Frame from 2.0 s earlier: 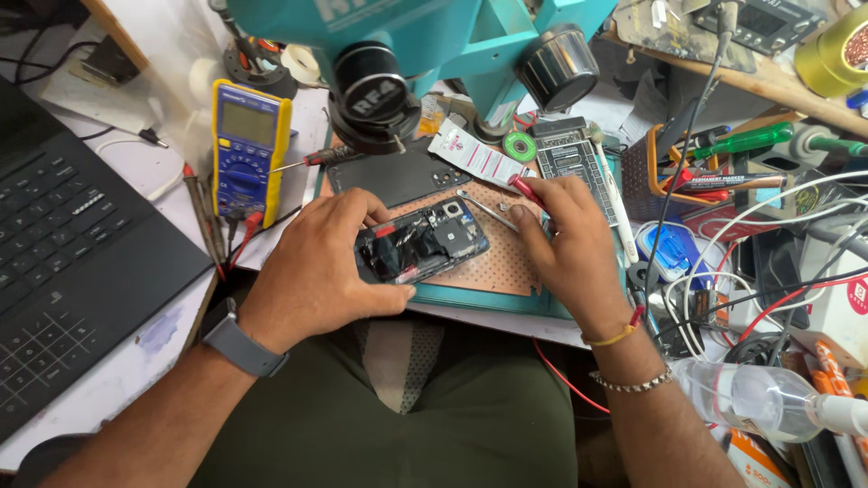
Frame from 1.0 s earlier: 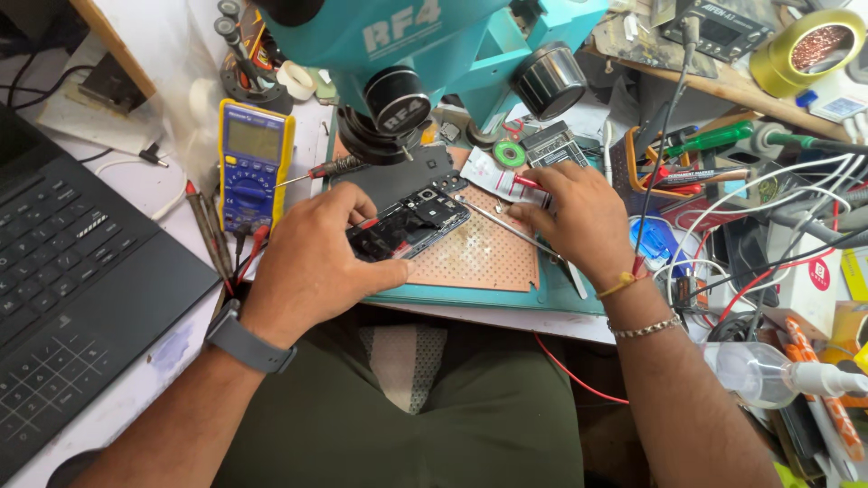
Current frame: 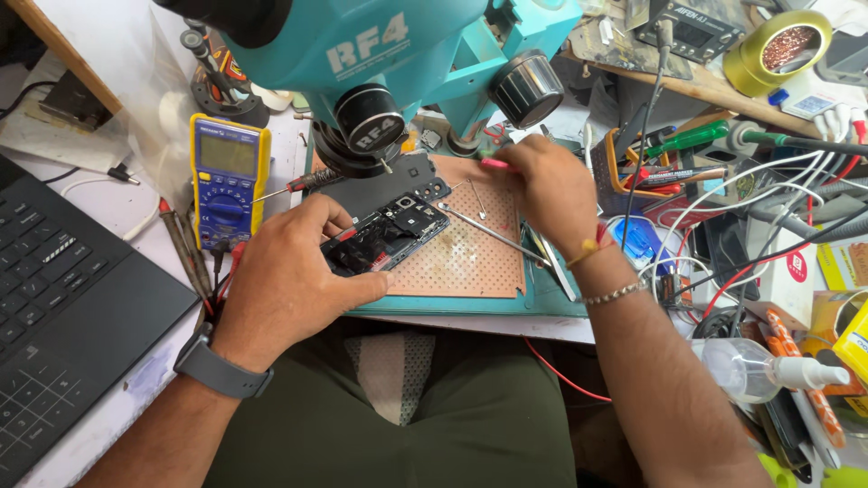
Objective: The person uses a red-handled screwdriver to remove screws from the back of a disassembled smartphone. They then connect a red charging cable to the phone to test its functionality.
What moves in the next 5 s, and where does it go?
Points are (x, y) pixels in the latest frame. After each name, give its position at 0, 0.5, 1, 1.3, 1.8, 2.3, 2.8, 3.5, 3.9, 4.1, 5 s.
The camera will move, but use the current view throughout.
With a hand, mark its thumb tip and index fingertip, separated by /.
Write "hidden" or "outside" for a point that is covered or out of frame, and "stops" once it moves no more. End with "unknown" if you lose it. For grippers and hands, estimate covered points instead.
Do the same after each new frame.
opened black smartphone: (385, 236) (385, 233) (381, 233) (381, 233) (379, 231) (369, 231) (382, 224) (351, 226) (359, 229) stops
red-handled screwdriver: (502, 165) (572, 171) (528, 155) (534, 175) (497, 157) (478, 137) (529, 163) (495, 217) (490, 301) (486, 309) (496, 218)
white glue tube: (526, 136) (545, 160) (531, 137) (540, 175) stops
small green wire spool: (493, 163) (493, 163) hidden hidden hidden hidden (512, 187) stops
left hand: (382, 280)/(342, 229) (377, 277)/(340, 229) (374, 276)/(338, 228) (375, 274)/(338, 227) (375, 278)/(337, 227) (361, 274)/(320, 214) (369, 277)/(326, 225) (347, 270)/(304, 213) (353, 272)/(307, 215) stops
right hand: (499, 171)/(500, 160) (549, 182)/(556, 172) (522, 160)/(528, 150) (527, 189)/(540, 176) (488, 162)/(497, 158) (492, 148)/(494, 133) (524, 180)/(527, 163) (472, 230)/(477, 221) (483, 308)/(478, 299) (488, 313)/(483, 304) (470, 215)/(470, 213)

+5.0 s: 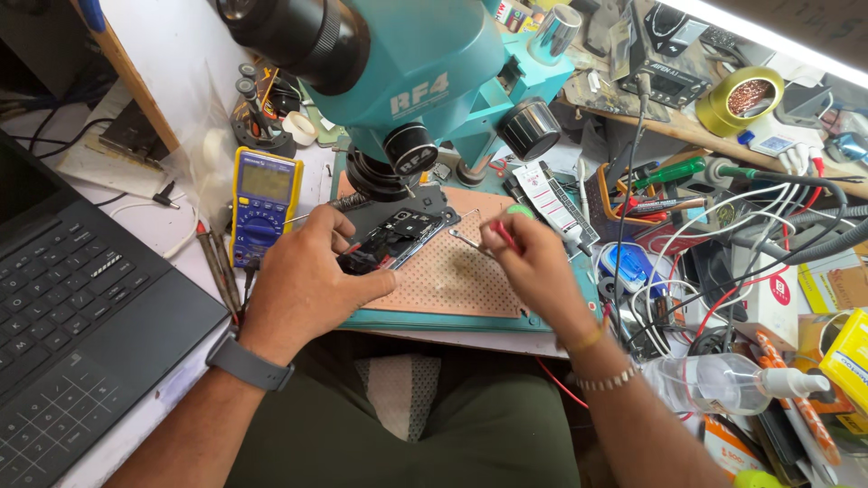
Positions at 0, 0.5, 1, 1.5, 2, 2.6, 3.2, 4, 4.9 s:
opened black smartphone: (389, 244) (419, 233) (425, 238) (424, 246) (443, 240) (441, 235) (491, 228) (466, 301) (444, 275)
red-handled screwdriver: (507, 237) (443, 282) (427, 301) (425, 309) (461, 293) (467, 282) (547, 267) (513, 357) (510, 295)
left hand: (388, 279)/(343, 236) (426, 258)/(380, 241) (433, 244)/(386, 236) (439, 248)/(414, 245) (374, 242)/(369, 217) (373, 259)/(375, 249) (387, 272)/(388, 247) (451, 303)/(466, 272) (438, 265)/(449, 252)
right hand: (484, 234)/(483, 234) (409, 292)/(415, 268) (392, 313)/(428, 253) (419, 294)/(442, 250) (464, 273)/(460, 243) (481, 276)/(464, 235) (508, 251)/(512, 252) (487, 349)/(481, 335) (470, 306)/(503, 271)

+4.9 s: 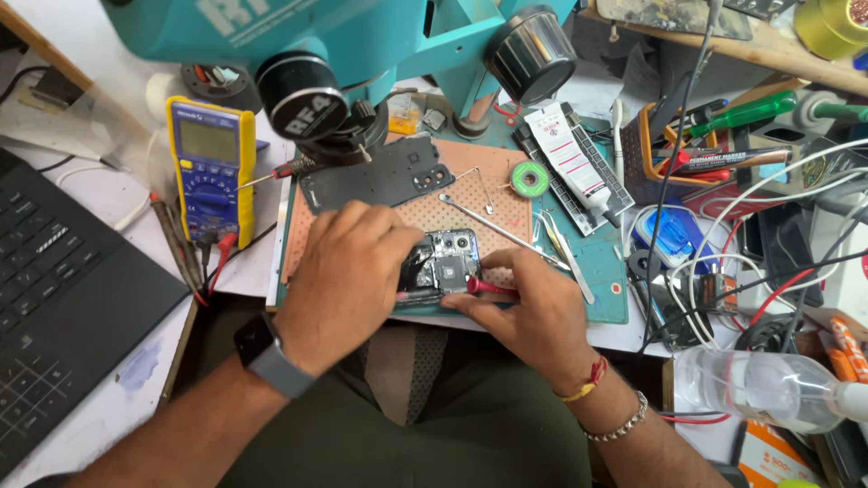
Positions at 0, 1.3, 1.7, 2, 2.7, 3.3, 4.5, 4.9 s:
opened black smartphone: (410, 264) (396, 265) stops
red-handled screwdriver: (496, 289) (498, 305) (481, 322) (471, 325) (472, 326) (482, 325) (533, 213) (514, 210)
left hand: (398, 253)/(415, 235) (459, 311)/(433, 233) (466, 307)/(429, 235) (461, 304)/(437, 231) (459, 291)/(424, 231) (461, 303)/(422, 238) (456, 314)/(428, 234) (458, 312)/(429, 230)
right hand: (445, 301)/(488, 257) (490, 297)/(480, 265) (480, 298)/(468, 264) (482, 293)/(466, 264) (480, 288)/(463, 264) (475, 297)/(469, 273) (510, 215)/(551, 198) (499, 213)/(548, 185)

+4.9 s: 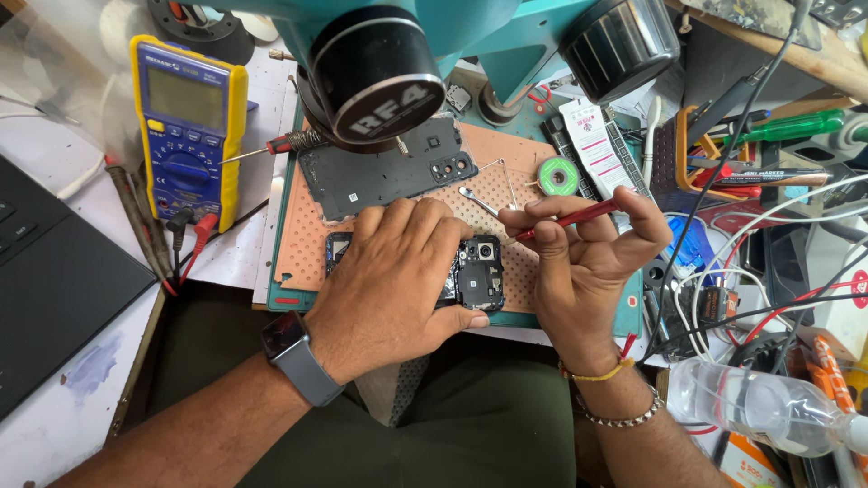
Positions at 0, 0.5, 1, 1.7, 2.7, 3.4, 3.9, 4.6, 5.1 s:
red-handled screwdriver: (563, 221) (552, 225) (551, 212) (539, 220) (552, 219) (545, 227) (551, 224) (543, 220) (547, 215)
left hand: (484, 328)/(462, 231) (482, 328)/(458, 233) (481, 318)/(459, 230) (470, 312)/(460, 233) (492, 322)/(461, 234) stops
right hand: (543, 222)/(609, 200) (507, 236)/(586, 207) (513, 226)/(585, 187) (519, 245)/(575, 199) (513, 231)/(590, 192) (516, 240)/(579, 208) (517, 237)/(582, 204) (510, 243)/(580, 194) (518, 236)/(584, 193)

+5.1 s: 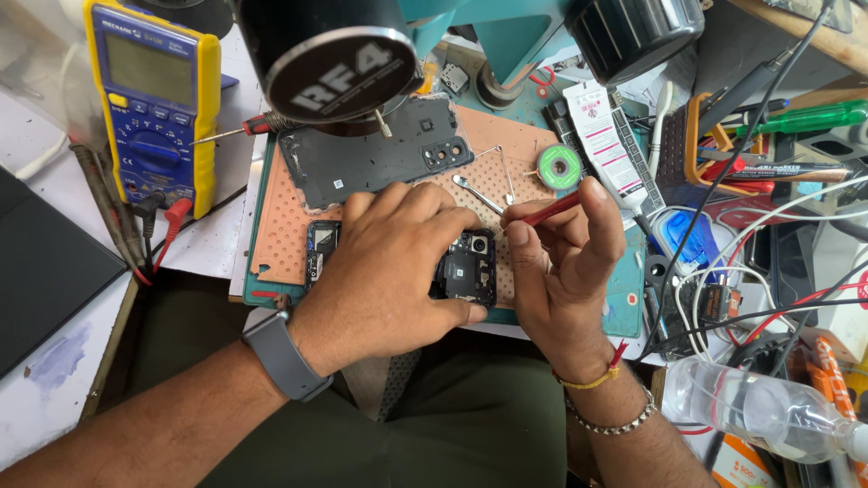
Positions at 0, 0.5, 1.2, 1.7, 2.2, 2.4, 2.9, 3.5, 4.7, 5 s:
red-handled screwdriver: (547, 213) (548, 214) (552, 207) (545, 217) (571, 210) (587, 207) (533, 251) stops
left hand: (477, 321)/(472, 232) (493, 318)/(470, 233) (476, 319)/(474, 228) (486, 326)/(462, 237) (467, 313)/(463, 235) (467, 314)/(464, 234) (469, 317)/(467, 233) (473, 316)/(469, 230) (484, 318)/(473, 233) (499, 331)/(486, 237)
right hand: (514, 233)/(588, 192) (508, 233)/(592, 188) (527, 230)/(610, 177) (521, 242)/(596, 193) (552, 230)/(648, 182) (569, 224)/(618, 173) (497, 274)/(510, 254) (504, 265)/(503, 252) (505, 286)/(499, 243) (511, 285)/(501, 238)

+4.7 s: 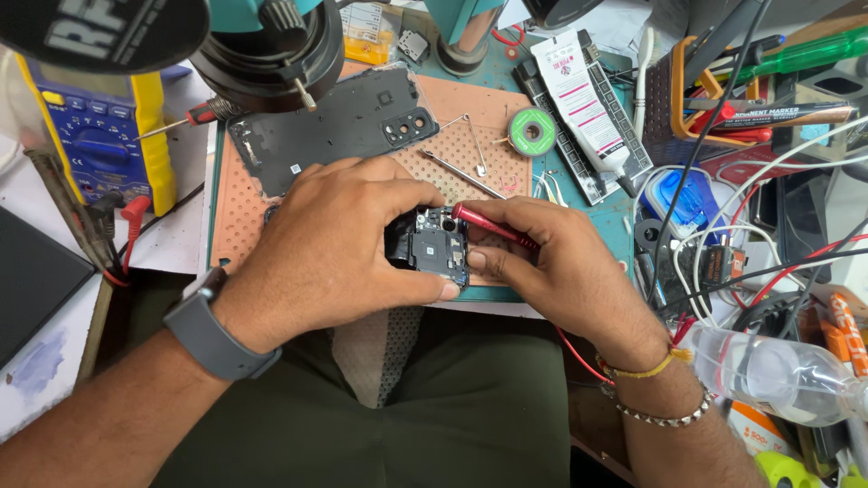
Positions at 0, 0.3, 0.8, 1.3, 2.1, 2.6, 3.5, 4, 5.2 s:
red-handled screwdriver: (496, 228) (497, 227) (499, 225) (494, 225) (540, 192) (516, 164) (517, 204) (515, 206) (498, 210)
left hand: (445, 295)/(431, 209) (462, 307)/(438, 210) (457, 301)/(437, 215) (452, 308)/(439, 222) (437, 308)/(435, 224) stops
right hand: (472, 261)/(464, 217) (479, 259)/(466, 212) (479, 255)/(465, 217) (475, 242)/(471, 223) (511, 197)/(585, 170) (516, 170)/(503, 148) (490, 212)/(564, 184) (489, 213)/(560, 188) (475, 233)/(522, 198)

